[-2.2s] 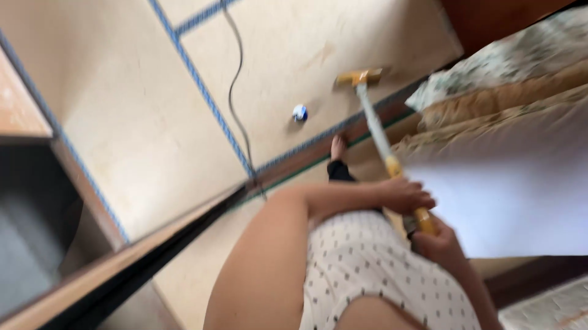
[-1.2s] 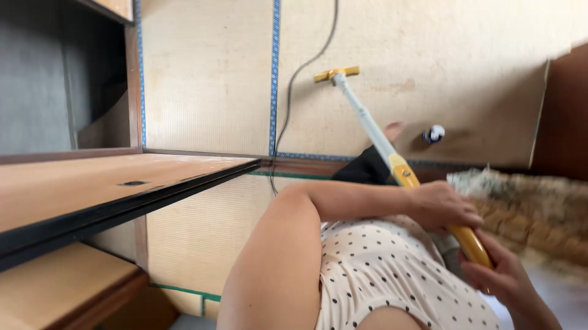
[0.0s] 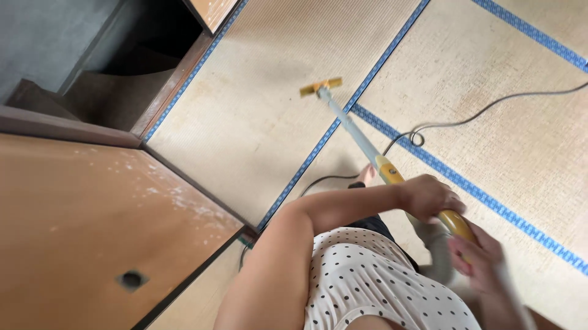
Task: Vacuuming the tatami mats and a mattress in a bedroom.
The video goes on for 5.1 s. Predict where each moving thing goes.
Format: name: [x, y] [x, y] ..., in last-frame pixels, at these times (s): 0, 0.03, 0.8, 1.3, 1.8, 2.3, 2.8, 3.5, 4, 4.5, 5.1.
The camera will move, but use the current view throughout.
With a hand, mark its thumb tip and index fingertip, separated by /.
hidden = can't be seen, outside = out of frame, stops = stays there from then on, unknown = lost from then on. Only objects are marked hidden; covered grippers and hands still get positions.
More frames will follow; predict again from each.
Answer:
yellow and grey vacuum cleaner: [373, 156] [376, 147] outside outside outside outside outside outside outside [177, 25] outside
left hand: [439, 220]/[456, 213] [438, 208]/[454, 202] [419, 27]/[423, 28] outside outside outside outside outside outside outside outside
right hand: [456, 239]/[450, 221] [454, 225]/[448, 207] [420, 26]/[421, 21] outside outside outside outside outside outside outside outside

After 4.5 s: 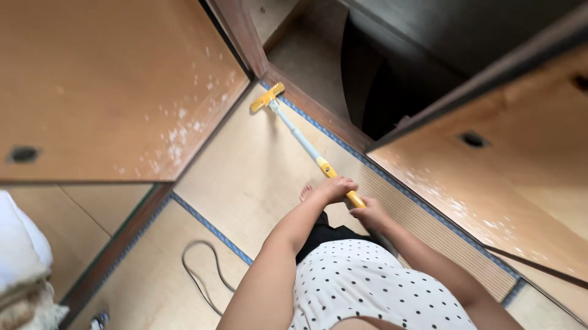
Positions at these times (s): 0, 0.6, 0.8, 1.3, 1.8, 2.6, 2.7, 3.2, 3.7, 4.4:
yellow and grey vacuum cleaner: [318, 159] [336, 51] [343, 2] outside outside outside outside [443, 7] [499, 30] [489, 44]
left hand: [349, 197]/[353, 191] [372, 102]/[382, 91] [363, 54]/[366, 34] outside outside [387, 8]/[380, 15] [398, 15]/[391, 22] [452, 44]/[445, 50] [488, 59]/[481, 66] [466, 67]/[462, 75]
right hand: [353, 213]/[353, 207] [376, 111]/[375, 109] [366, 60]/[367, 59] outside outside outside [388, 3]/[390, 2] [438, 37]/[440, 38] [474, 46]/[477, 47] [450, 61]/[454, 60]

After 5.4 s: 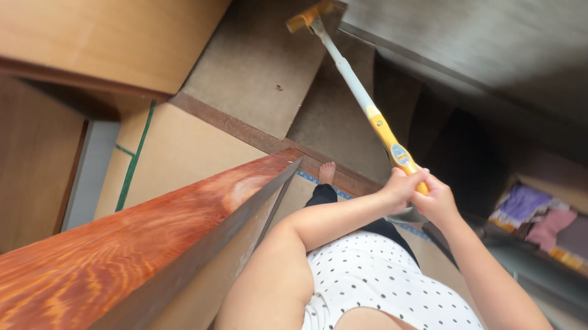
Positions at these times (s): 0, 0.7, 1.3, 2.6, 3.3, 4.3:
yellow and grey vacuum cleaner: [369, 108] [369, 131] [463, 212] [429, 152] [435, 148] [447, 176]
left hand: [425, 168]/[421, 171] [417, 177]/[411, 182] [481, 271]/[461, 253] [412, 175]/[406, 171] [415, 166]/[407, 165] [431, 188]/[424, 192]
right hand: [406, 190]/[409, 175] [405, 206]/[405, 188] [466, 289]/[468, 274] [405, 174]/[416, 172] [410, 169]/[421, 165] [431, 191]/[435, 192]

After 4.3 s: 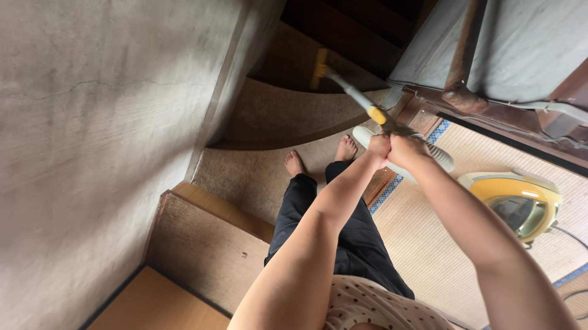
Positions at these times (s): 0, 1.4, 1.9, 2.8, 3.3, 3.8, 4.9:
yellow and grey vacuum cleaner: [369, 108] [339, 300] outside outside outside outside hidden
left hand: [387, 129]/[393, 134] outside outside outside outside outside unknown
right hand: [388, 153]/[392, 138] outside unknown

